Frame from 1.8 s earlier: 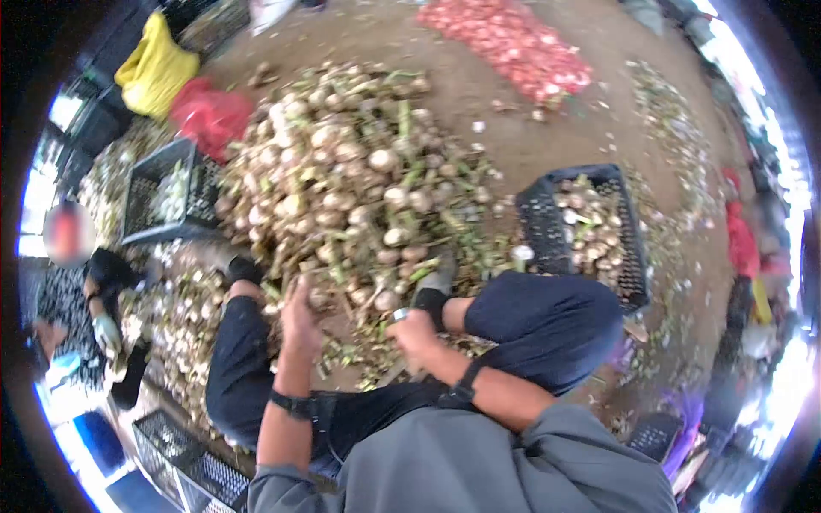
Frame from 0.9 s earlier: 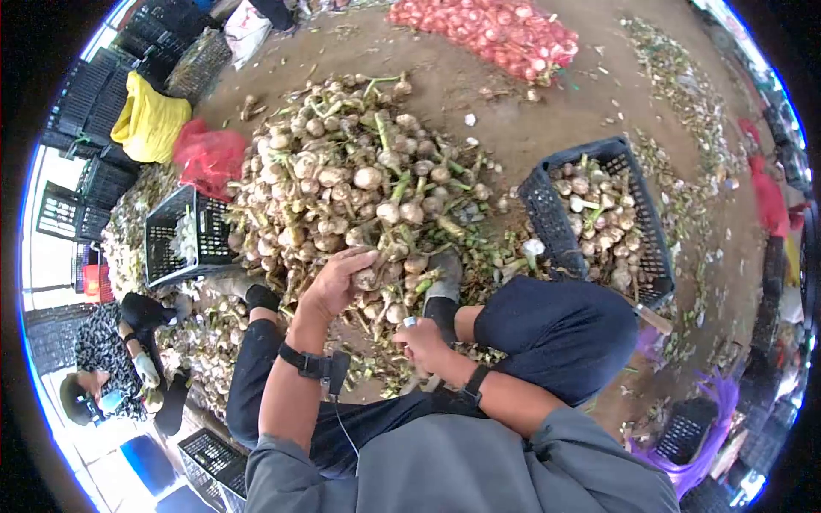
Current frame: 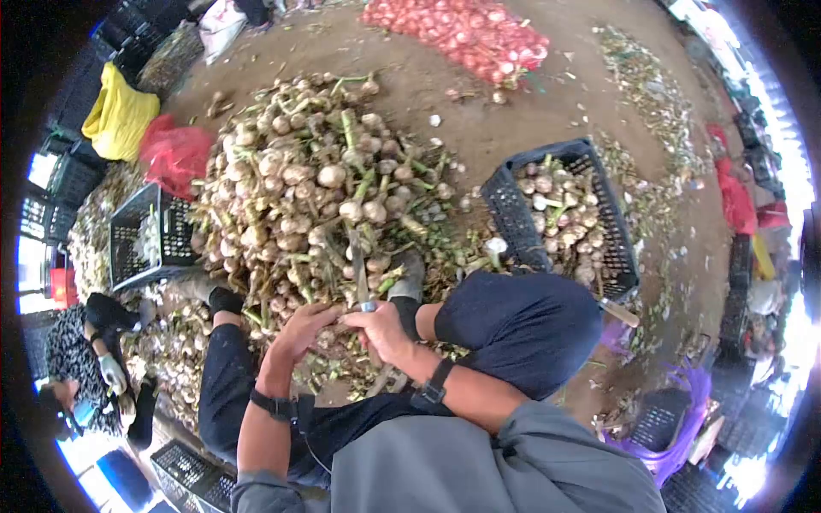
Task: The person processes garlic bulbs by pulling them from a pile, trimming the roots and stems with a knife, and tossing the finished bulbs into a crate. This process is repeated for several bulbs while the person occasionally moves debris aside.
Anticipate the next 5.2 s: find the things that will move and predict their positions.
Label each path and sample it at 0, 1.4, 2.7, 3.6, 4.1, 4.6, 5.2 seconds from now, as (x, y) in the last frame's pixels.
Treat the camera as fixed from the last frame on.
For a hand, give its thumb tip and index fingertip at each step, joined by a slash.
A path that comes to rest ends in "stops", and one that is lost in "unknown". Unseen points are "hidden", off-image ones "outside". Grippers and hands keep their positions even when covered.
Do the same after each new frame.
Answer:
metal knife with wooden handle: (361, 273) (370, 268) (302, 362) (304, 353) (301, 364) (310, 310) (310, 328)
garlic bulb with green stem: hidden hidden (303, 344) (292, 355) (294, 348) (285, 355) (302, 373)
left hand: (331, 311)/(337, 313) (250, 338)/(251, 337) (326, 357)/(321, 350) (314, 364)/(295, 343) (308, 355)/(296, 345) (279, 369)/(281, 329) (296, 360)/(299, 339)
right hand: (346, 315)/(351, 319) (355, 310)/(360, 307) (334, 371)/(334, 361) (332, 366)/(334, 355) (332, 368)/(335, 361) (315, 340)/(324, 352) (313, 361)/(318, 351)

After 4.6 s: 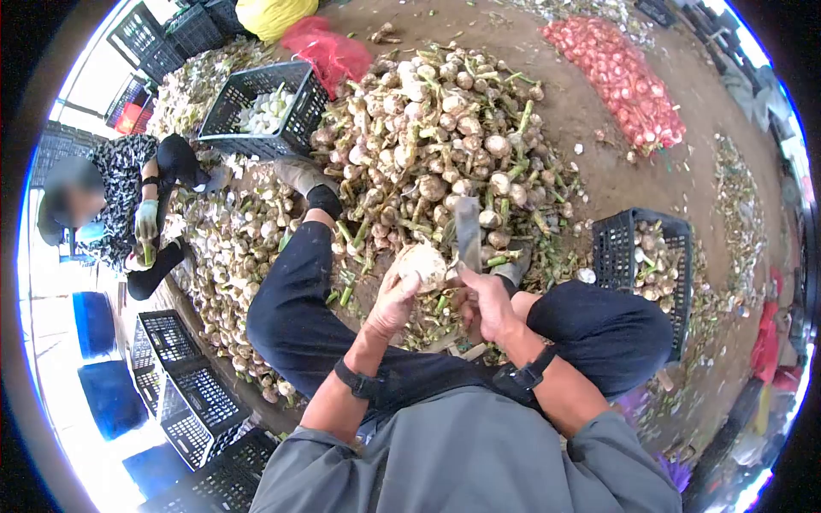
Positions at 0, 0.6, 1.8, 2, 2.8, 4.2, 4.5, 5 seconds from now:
metal knife with wooden handle: (468, 239) (457, 255) (515, 228) (518, 223) (432, 261) (499, 232) (465, 224) (466, 221)
garlic bulb with green stem: (422, 268) (418, 295) hidden hidden hidden hidden hidden hidden
garlic bulb: hidden hidden (431, 184) (436, 188) (430, 244) (409, 263) (417, 254) (422, 269)
left hand: (421, 275)/(421, 244) (426, 278)/(430, 262) (442, 193)/(416, 182) (450, 197)/(420, 181) (448, 275)/(451, 261) (428, 295)/(431, 261) (406, 258)/(427, 229) (436, 262)/(432, 234)
right hand: (460, 268)/(455, 284) (445, 286)/(450, 281) (490, 256)/(492, 259) (494, 250)/(496, 253) (466, 279)/(470, 273) (492, 263)/(494, 259) (451, 258)/(447, 272) (444, 266)/(443, 252)

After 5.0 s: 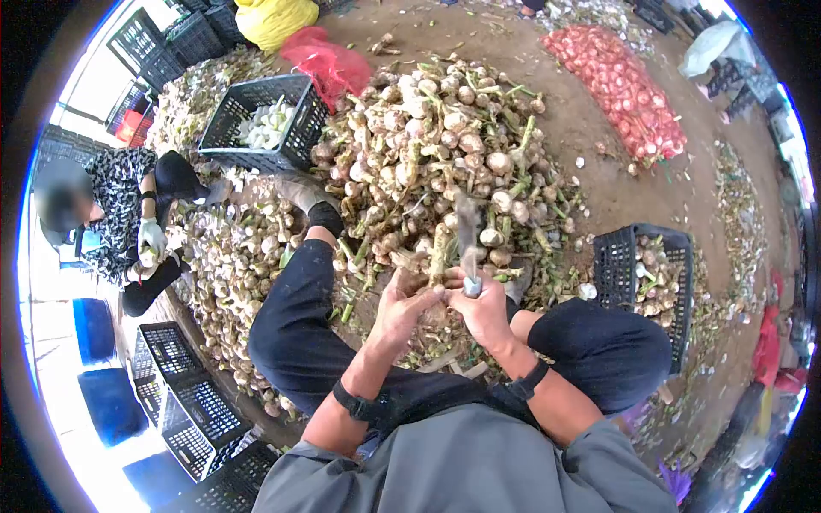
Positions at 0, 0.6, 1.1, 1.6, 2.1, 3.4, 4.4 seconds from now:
metal knife with wooden handle: (468, 246) (466, 284) (503, 247) (518, 249) (483, 253) (494, 249) (445, 264)
garlic bulb: (425, 295) (400, 281) (307, 256) hidden hidden hidden hidden
garlic bulb: hidden hidden hidden (389, 241) (416, 242) (431, 280) (428, 291)
left hand: (439, 289)/(434, 259) (411, 279)/(407, 261) (317, 253)/(308, 239) (413, 256)/(399, 243) (420, 262)/(410, 238) (450, 308)/(442, 265) (442, 288)/(436, 283)
right hand: (446, 292)/(445, 277) (466, 313)/(473, 312) (477, 281)/(481, 277) (494, 275)/(497, 274) (468, 274)/(474, 274) (490, 290)/(492, 287) (459, 296)/(468, 288)

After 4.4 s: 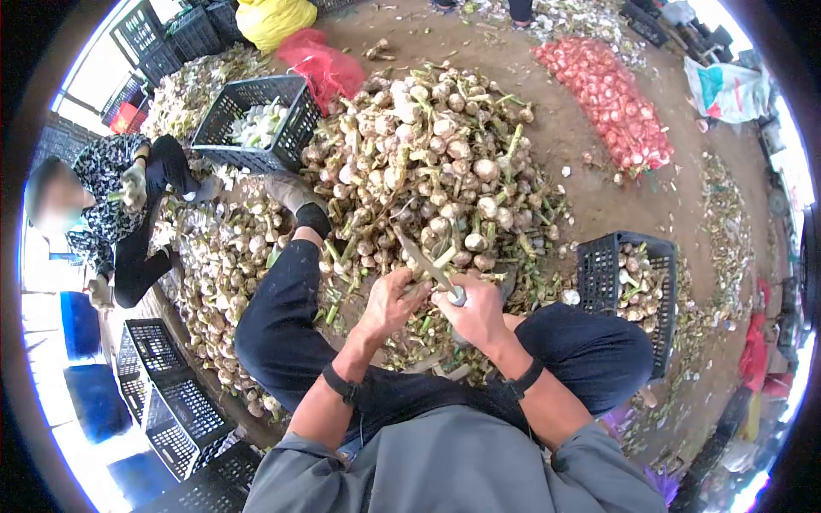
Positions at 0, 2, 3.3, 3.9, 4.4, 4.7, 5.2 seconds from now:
metal knife with wooden handle: (430, 264) (527, 273) (487, 253) (424, 305) (464, 271) (479, 249) (447, 276)
garlic bulb: hidden (453, 225) (448, 288) (430, 294) (423, 306) (420, 283) (415, 302)
left hand: (427, 288)/(421, 283) (466, 215)/(466, 210) (457, 303)/(444, 279) (442, 324)/(442, 304) (438, 330)/(432, 298) (433, 314)/(421, 264) (432, 286)/(436, 280)
right hand: (443, 295)/(452, 289) (504, 290)/(508, 292) (467, 276)/(463, 283) (450, 329)/(459, 322) (479, 299)/(483, 294) (464, 287)/(461, 295) (433, 303)/(439, 298)

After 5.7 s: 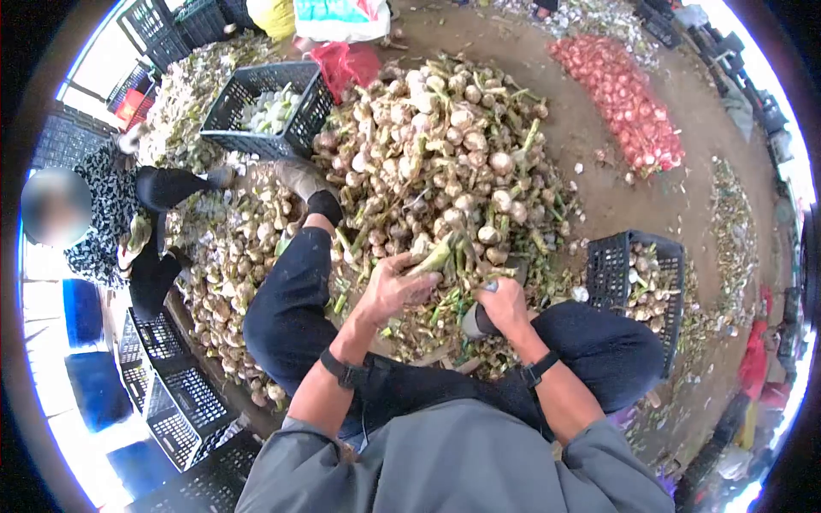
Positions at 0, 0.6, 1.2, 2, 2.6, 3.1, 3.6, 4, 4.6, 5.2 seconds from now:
metal knife with wooden handle: (480, 264) (524, 237) (506, 241) (435, 297) (487, 259) (450, 275) (493, 247) (502, 237) (526, 205) (456, 278)
garlic bulb: hidden hidden (445, 279) (439, 283) (438, 285) (437, 298) hidden hidden hidden hidden
large garlic bulb: hidden hidden hidden hidden hidden hidden hidden (406, 159) (453, 208) (438, 277)
left hand: (431, 275)/(430, 263) (405, 258)/(403, 258) (462, 285)/(437, 276) (454, 307)/(442, 289) (454, 312)/(445, 275) (432, 318)/(450, 307) (255, 253)/(236, 238) (415, 168)/(401, 146) (429, 249)/(428, 228) (460, 296)/(455, 272)
right hand: (478, 295)/(486, 295) (498, 264)/(500, 263) (490, 270)/(492, 272) (469, 316)/(473, 309) (494, 288)/(494, 278) (478, 303)/(480, 300) (491, 280)/(492, 273) (487, 274)/(489, 277) (502, 232)/(497, 240) (478, 302)/(484, 294)

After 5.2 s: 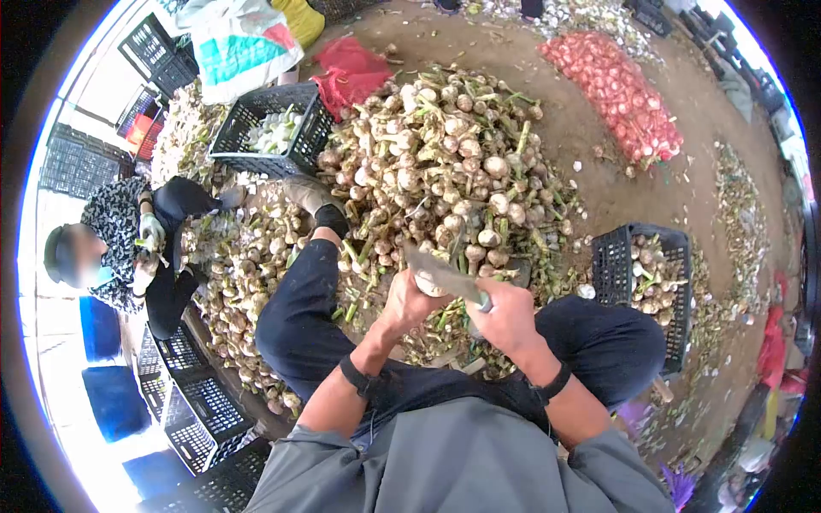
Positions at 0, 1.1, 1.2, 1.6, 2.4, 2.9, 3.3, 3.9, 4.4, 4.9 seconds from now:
metal knife with wooden handle: (446, 277) (418, 299) (418, 301) (487, 258) (458, 242) (427, 265) (458, 264) (471, 261) (454, 278) (453, 288)
large garlic bulb: (432, 278) (418, 277) (416, 278) (410, 280) (417, 296) (393, 295) (387, 293) (268, 284) (249, 349) hidden
left hand: (454, 296)/(448, 272) (423, 301)/(421, 296) (423, 301)/(421, 294) (429, 305)/(423, 274) (415, 293)/(425, 271) (414, 284)/(416, 278) (408, 286)/(406, 267) (241, 271)/(257, 254) (228, 343)/(235, 331) (265, 361)/(273, 353)
right hand: (469, 299)/(475, 291) (455, 314)/(460, 305) (455, 315)/(460, 305) (485, 284)/(489, 276) (442, 294)/(443, 291) (440, 297)/(449, 282) (457, 294)/(465, 285) (463, 300)/(471, 302) (454, 310)/(462, 308) (454, 318)/(461, 317)

